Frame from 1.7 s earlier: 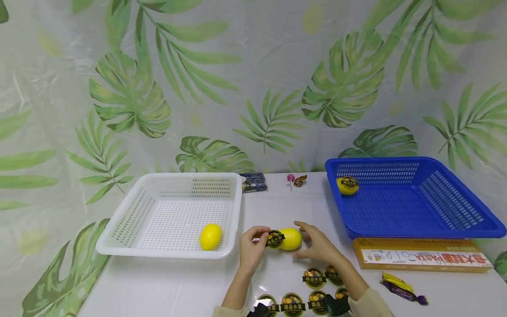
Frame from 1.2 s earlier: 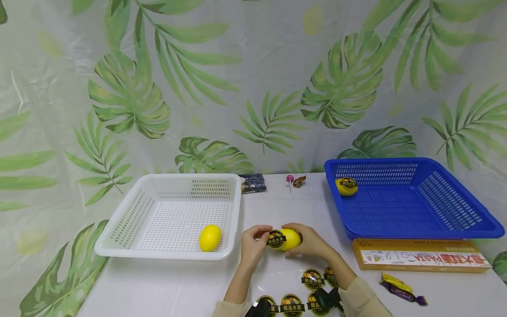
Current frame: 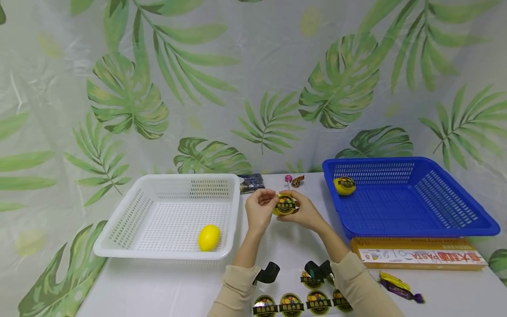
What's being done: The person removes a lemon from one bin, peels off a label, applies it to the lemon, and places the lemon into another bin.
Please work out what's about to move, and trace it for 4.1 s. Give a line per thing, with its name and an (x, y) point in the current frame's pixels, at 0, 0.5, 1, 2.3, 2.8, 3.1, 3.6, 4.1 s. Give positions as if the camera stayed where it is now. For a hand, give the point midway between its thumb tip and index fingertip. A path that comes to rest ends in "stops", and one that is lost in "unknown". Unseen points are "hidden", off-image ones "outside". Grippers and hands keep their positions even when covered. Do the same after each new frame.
round black and gold sticker: (286, 205) (284, 205) (279, 206) (276, 209) (274, 209) (275, 211) stops
left hand: (279, 196) (277, 196) (281, 198) (287, 201) (282, 202) (285, 205) (283, 208) (282, 210)

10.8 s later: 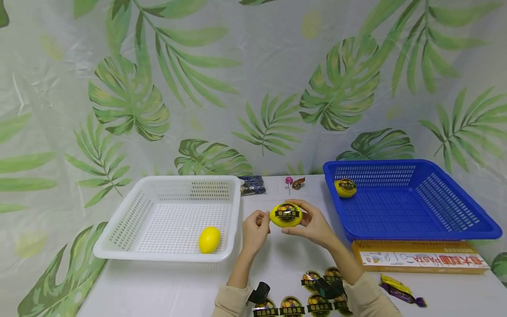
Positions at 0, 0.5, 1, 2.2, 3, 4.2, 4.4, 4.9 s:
yellow lemon: (286, 215) (309, 211) (350, 197) (376, 180) (368, 188) stops
round black and gold sticker: (288, 212) (311, 209) (354, 194) (377, 177) (370, 185) (367, 184) stops
left hand: (274, 215) (292, 222) (321, 211) (346, 208) (347, 208) (347, 207) (344, 207) (317, 222)
right hand: (287, 214) (310, 211) (351, 198) (378, 182) (371, 190) unknown

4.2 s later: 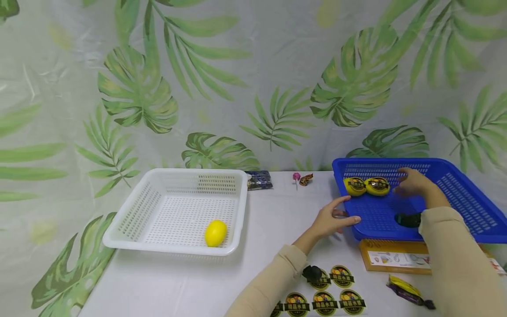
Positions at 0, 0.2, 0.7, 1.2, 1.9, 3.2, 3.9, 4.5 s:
yellow lemon: (215, 233) (215, 233) (215, 233) (215, 233) (215, 233) (214, 233) (217, 209) (221, 207)
left hand: (356, 207) (354, 207) (325, 222) (250, 210) (223, 211) (223, 232) (224, 210) (228, 207)

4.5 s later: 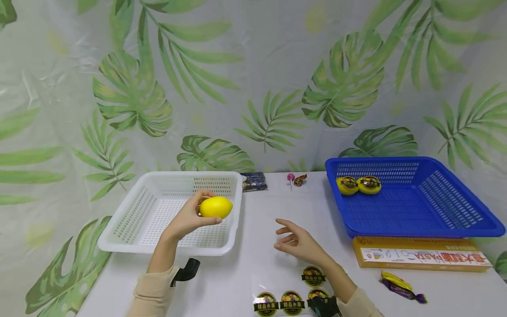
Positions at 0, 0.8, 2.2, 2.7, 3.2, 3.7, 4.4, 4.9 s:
yellow lemon: (215, 208) (284, 233) stops
round black and gold sticker: (335, 272) (335, 272) (339, 282) (331, 274) (324, 267) (318, 263) (309, 262) (305, 258)
clear sheet of round stickers: (304, 291) (304, 291) (306, 294) (301, 290) (295, 285) (290, 286) (280, 284) (277, 282)
left hand: (222, 208) (290, 233) (293, 227) (302, 256) (299, 263) (308, 266) (305, 259) (304, 252)
right hand: (278, 231) (319, 264) (324, 279) (316, 268) (313, 259) (306, 257) (313, 258) (311, 261)

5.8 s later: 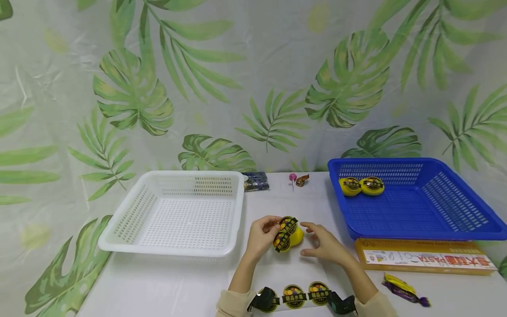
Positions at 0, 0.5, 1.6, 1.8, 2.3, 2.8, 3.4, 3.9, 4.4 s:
yellow lemon: (292, 236) (292, 236) (292, 236) (292, 236) (287, 232) (291, 217) (292, 199) (289, 198) (287, 201)
round black and gold sticker: (288, 226) (301, 254) (282, 211) (283, 208) (286, 215) (284, 209) (292, 199) stops
left hand: (284, 223) (297, 245) (277, 212) (278, 209) (282, 209) (278, 203) (283, 192) (286, 190) (290, 196)
right hand: (303, 237) (314, 247) (301, 233) (296, 234) (290, 236) (290, 217) (289, 199) stops

